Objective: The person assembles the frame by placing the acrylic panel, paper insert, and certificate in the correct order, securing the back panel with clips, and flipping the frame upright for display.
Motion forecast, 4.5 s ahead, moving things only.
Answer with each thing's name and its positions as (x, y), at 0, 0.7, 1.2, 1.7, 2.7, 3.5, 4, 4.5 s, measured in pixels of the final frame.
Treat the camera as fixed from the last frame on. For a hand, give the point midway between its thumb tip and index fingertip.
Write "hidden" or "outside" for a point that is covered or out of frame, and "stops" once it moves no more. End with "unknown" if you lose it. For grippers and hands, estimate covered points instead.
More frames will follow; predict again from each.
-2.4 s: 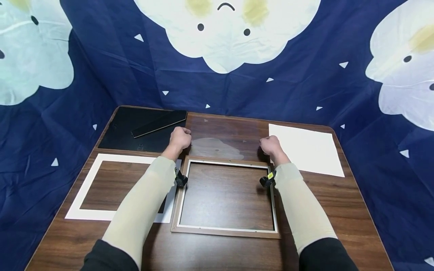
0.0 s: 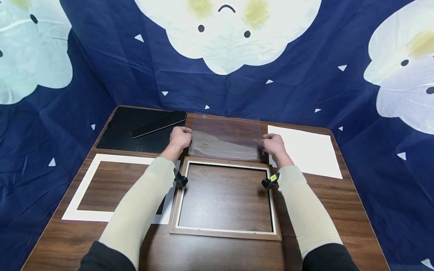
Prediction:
clear acrylic panel: (227, 137) (227, 136) (229, 138) (230, 143) (229, 162) (227, 180) (227, 190) (228, 195)
left hand: (185, 133) (183, 133) (183, 135) (184, 139) (181, 156) (178, 174) (178, 179) (178, 184)
right hand: (257, 139) (259, 139) (261, 142) (265, 147) (268, 167) (268, 180) (267, 186) (268, 192)

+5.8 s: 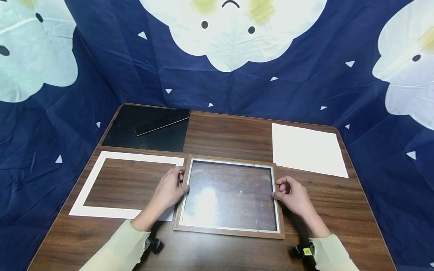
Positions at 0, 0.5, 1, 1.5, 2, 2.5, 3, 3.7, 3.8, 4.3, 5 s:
left hand: (180, 178) (179, 175) (179, 172) (179, 172) (180, 171) (203, 157) (192, 153) (168, 147) (164, 147) (138, 149) (107, 156)
right hand: (270, 190) (272, 184) (271, 181) (270, 180) (270, 179) (272, 175) (247, 161) (211, 155) (206, 154) (183, 152) (160, 155)

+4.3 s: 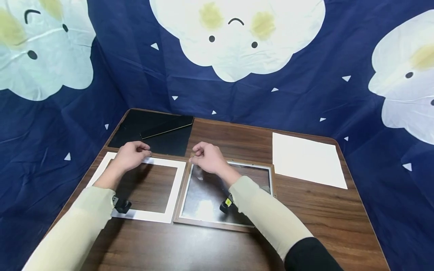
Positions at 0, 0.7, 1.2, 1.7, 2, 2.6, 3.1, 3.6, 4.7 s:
left hand: (142, 150) (113, 156) (106, 161) (99, 165) (92, 169) (90, 170) (85, 167) (88, 170) (90, 167)
right hand: (185, 155) (163, 157) (159, 159) (160, 163) (162, 163) (163, 164) (158, 163) (161, 160) (171, 156)

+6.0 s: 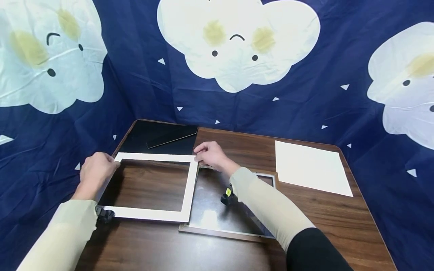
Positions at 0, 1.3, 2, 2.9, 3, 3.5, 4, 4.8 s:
white paper mat border: (147, 185) (191, 188) (213, 190) (229, 197) (231, 198) (234, 197) stops
left hand: (108, 166) (146, 167) (168, 170) (186, 175) (187, 176) (191, 172) stops
right hand: (189, 157) (230, 160) (251, 163) (265, 174) (265, 175) (268, 177) (267, 179) (268, 180)

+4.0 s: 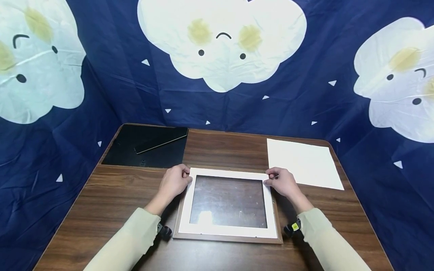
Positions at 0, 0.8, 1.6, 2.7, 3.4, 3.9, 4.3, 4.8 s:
left hand: (183, 176) (184, 175) (200, 168) (236, 156) (252, 154) (257, 155) (260, 156) (261, 159)
right hand: (261, 179) (261, 179) (268, 175) (303, 167) (321, 168) (329, 171) stops

